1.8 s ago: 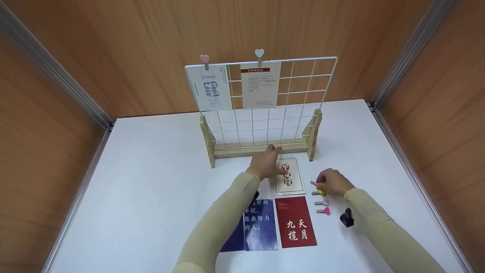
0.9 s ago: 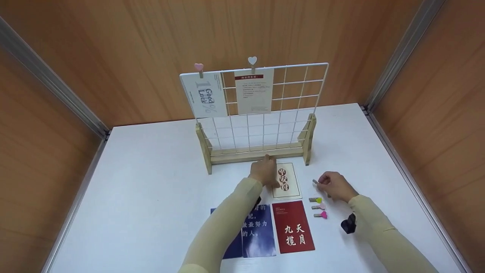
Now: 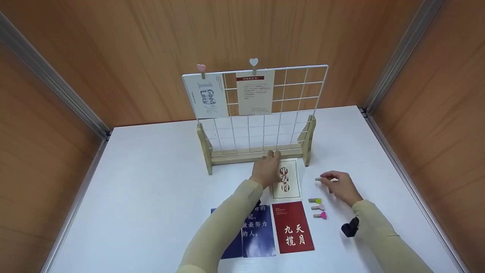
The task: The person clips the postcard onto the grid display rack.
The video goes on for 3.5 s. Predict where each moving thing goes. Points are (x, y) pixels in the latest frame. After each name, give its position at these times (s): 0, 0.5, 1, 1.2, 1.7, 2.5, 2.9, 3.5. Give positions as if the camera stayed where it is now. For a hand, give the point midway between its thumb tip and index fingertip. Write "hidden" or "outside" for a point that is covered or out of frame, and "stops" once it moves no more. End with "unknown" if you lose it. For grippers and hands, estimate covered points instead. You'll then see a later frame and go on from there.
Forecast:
cream postcard with red emblem: (285, 179) (287, 178) (287, 174) (285, 172) (292, 157) (303, 110) (304, 98) (303, 90)
orange-topped wooden clip: (319, 180) (318, 176) (319, 173) (319, 172) (319, 173) (322, 177) (323, 178) (324, 149)
left hand: (277, 167) (280, 163) (281, 158) (282, 157) (287, 143) (295, 99) (295, 82) (295, 69)
right hand: (317, 178) (318, 175) (318, 171) (318, 170) (318, 171) (321, 175) (321, 175) (322, 146)

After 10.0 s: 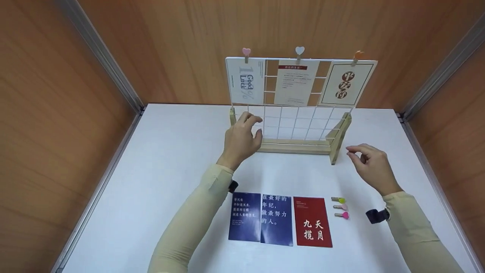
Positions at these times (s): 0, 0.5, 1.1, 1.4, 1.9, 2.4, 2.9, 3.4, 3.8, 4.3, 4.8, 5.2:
dark blue postcard with small text: (246, 217) (246, 217) (246, 217) (246, 217) (246, 217) (245, 216) (245, 216) (245, 211) (246, 202) (246, 185) (246, 156) (249, 136)
yellow-topped wooden clip: (339, 199) (339, 199) (339, 199) (336, 199) (336, 199) (334, 196) (335, 191) (340, 189) (342, 184) (339, 186) (339, 188) (341, 191)
left hand: (256, 126) (247, 157) (243, 196) (243, 201) (241, 201) (239, 203) (237, 200) (236, 192) (235, 184) (234, 171) (234, 142) (236, 127)
right hand: (344, 153) (341, 178) (337, 196) (335, 197) (333, 197) (332, 198) (335, 193) (339, 189) (341, 185) (338, 184) (338, 186) (339, 188)

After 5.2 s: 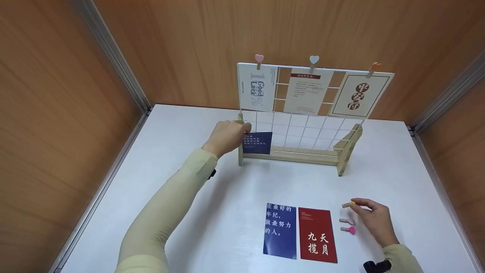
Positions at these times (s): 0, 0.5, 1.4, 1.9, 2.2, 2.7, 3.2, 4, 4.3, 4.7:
dark blue postcard with small text: (257, 143) (258, 133) stops
yellow-topped wooden clip: (349, 205) (347, 202) (291, 154) (270, 126) (266, 121) (260, 120) stops
left hand: (243, 133) (244, 121) stops
right hand: (347, 202) (344, 199) (284, 155) (265, 126) (260, 121) (256, 120) (256, 120) (261, 120) (272, 124) (291, 129)

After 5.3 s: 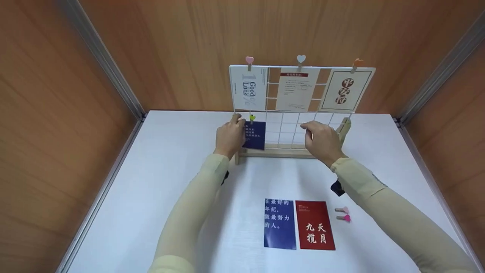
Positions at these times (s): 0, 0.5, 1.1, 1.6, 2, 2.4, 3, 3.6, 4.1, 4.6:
blue postcard with large white text: (280, 224) (280, 224) (280, 224) (280, 224) (280, 224) (281, 227) (282, 226) (280, 213) (280, 199) (281, 181)
light pink wooden clip: (342, 209) (342, 209) (342, 209) (342, 209) (341, 211) (339, 209) (337, 198) stops
left hand: (240, 124) (244, 128) (257, 143) (268, 163) (272, 197) (272, 212) (271, 210) (271, 194) (272, 182) (275, 167)
right hand: (300, 129) (314, 139) (334, 182) (343, 214) (342, 211) (340, 210) (337, 201) (333, 196) stops

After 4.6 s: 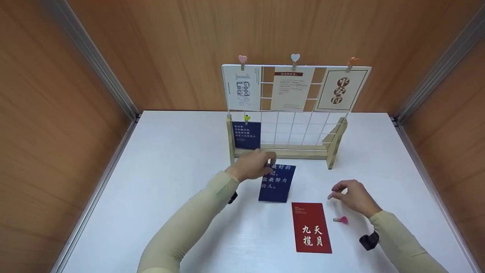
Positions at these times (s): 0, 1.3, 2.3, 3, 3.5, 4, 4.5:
blue postcard with large white text: (277, 183) (285, 135) (283, 137) stops
light pink wooden clip: (331, 196) (330, 200) (302, 145) (288, 121) (284, 122) stops
left hand: (270, 168) (275, 126) (272, 124) stops
right hand: (328, 195) (328, 200) (299, 143) (284, 121) (281, 120) stops

